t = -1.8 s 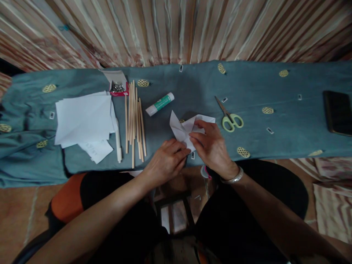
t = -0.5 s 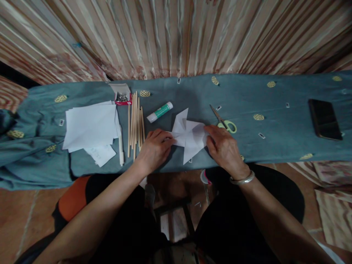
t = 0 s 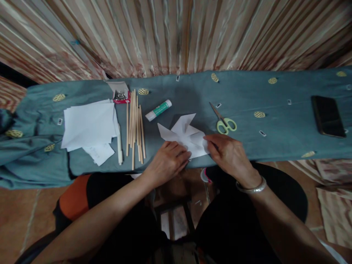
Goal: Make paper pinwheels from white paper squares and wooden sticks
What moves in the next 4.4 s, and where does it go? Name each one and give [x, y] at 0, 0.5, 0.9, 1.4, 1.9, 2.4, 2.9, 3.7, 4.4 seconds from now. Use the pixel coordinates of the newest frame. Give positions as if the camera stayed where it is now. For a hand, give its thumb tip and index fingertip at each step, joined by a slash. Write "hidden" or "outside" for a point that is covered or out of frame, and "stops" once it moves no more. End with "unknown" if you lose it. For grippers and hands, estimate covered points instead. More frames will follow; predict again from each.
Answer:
white paper pinwheel: [184, 136] [183, 137] [183, 137] [181, 136] [180, 136] [180, 136] [179, 136] [179, 136] [177, 138]
left hand: [189, 160]/[190, 156] [180, 158]/[180, 159] [179, 159]/[180, 159] [183, 162]/[190, 154] [181, 160]/[186, 155] [181, 158]/[186, 153] [181, 158]/[187, 153] [180, 157]/[187, 153] [162, 142]/[166, 138]
right hand: [210, 143]/[202, 140] [213, 150]/[197, 145] [202, 153]/[197, 152] [190, 145]/[188, 147] [191, 142]/[187, 141] [190, 143]/[184, 142] [189, 147]/[179, 142] [190, 147]/[178, 142] [188, 153]/[179, 142]

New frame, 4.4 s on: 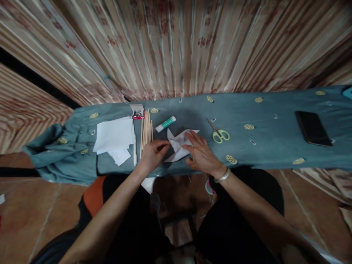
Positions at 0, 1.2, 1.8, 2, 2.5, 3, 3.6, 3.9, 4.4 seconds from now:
white paper pinwheel: [180, 145] [181, 141] [175, 137] [174, 136] [176, 138] [177, 136] [181, 141] stops
left hand: [169, 147]/[171, 145] [182, 142]/[182, 142] [178, 139]/[177, 137] [177, 138]/[176, 135] [179, 141]/[176, 137] [176, 138]/[174, 135] [182, 144]/[180, 140] stops
right hand: [189, 157]/[182, 149] [188, 149]/[180, 146] [183, 154]/[177, 140] [181, 153]/[176, 140] [181, 152]/[176, 141] [189, 140]/[193, 126] [180, 142]/[185, 143] stops

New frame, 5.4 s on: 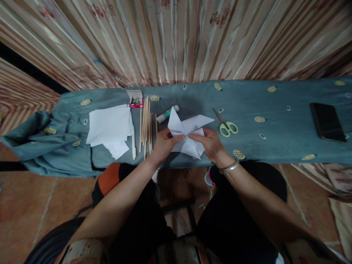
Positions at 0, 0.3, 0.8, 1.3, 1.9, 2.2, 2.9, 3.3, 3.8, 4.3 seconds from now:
white paper pinwheel: [187, 135] [187, 135] [187, 135] [186, 135] [181, 130] [176, 126] [176, 127] [179, 127] [182, 129] [182, 130]
left hand: [188, 137]/[184, 132] [186, 137]/[182, 131] [187, 137]/[185, 136] [187, 137]/[183, 136] [180, 129]/[177, 127] [175, 125]/[172, 123] [175, 126]/[172, 125] [180, 129]/[177, 126] [182, 132]/[180, 130] [183, 133]/[181, 130]
right hand: [188, 136]/[189, 134] [189, 135]/[189, 132] [188, 137]/[188, 134] [187, 137]/[188, 134] [200, 124]/[197, 129] [205, 136]/[200, 129] [197, 148]/[188, 144] [194, 145]/[188, 144] [189, 137]/[187, 137] [188, 135]/[189, 137]

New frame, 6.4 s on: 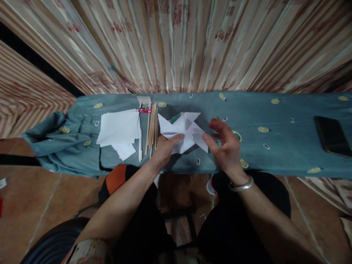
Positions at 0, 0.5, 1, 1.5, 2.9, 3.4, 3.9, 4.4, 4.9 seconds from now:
white paper pinwheel: [184, 133] [188, 144] [191, 144] [184, 138] [107, 106] [108, 104] [132, 105] [158, 110] [159, 112]
left hand: [185, 135]/[183, 131] [191, 146]/[187, 141] [196, 148]/[190, 143] [189, 140]/[186, 137] [114, 107]/[112, 104] [114, 105]/[113, 104] [135, 105]/[136, 105] [161, 112]/[159, 111] [161, 112]/[158, 109]
right hand: [203, 136]/[209, 124] [190, 147]/[188, 145] [192, 147]/[193, 147] [184, 140]/[187, 142] [142, 105]/[142, 108] [138, 106]/[138, 106] [192, 124]/[190, 126] [194, 132]/[187, 131] [193, 134]/[190, 136]

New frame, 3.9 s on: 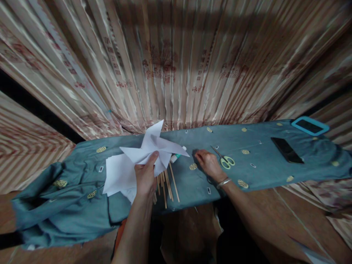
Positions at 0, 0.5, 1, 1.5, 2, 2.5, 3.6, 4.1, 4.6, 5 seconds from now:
white paper pinwheel: [154, 150] [173, 150] [173, 151] [176, 152] [178, 154] [189, 160] [193, 165] stops
left hand: [159, 151]/[155, 149] [178, 152]/[172, 150] [176, 152]/[169, 148] [181, 153]/[174, 151] [183, 156]/[177, 153] [192, 162]/[187, 161] [198, 167]/[193, 165] [199, 167]/[193, 162] [201, 169]/[194, 163] [200, 169]/[194, 165]
right hand: [196, 155]/[194, 157] [199, 162]/[193, 162] [199, 164]/[196, 166] [196, 167]/[195, 169] [200, 167]/[196, 170] [206, 169]/[205, 169] [200, 170]/[200, 170] stops

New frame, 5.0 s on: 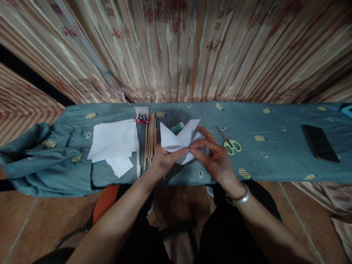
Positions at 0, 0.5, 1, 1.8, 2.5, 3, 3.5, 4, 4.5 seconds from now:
white paper pinwheel: [183, 143] [185, 144] [188, 147] stops
left hand: [189, 150]/[185, 144] [190, 150]/[187, 142] [194, 153]/[189, 145] [193, 153]/[189, 150] [191, 150]/[186, 147] stops
right hand: [191, 150]/[191, 149] [190, 149]/[198, 133] [193, 154]/[193, 151] [193, 154]/[193, 152] [190, 150]/[191, 149] [190, 150]/[191, 148] [190, 149]/[191, 149] stops

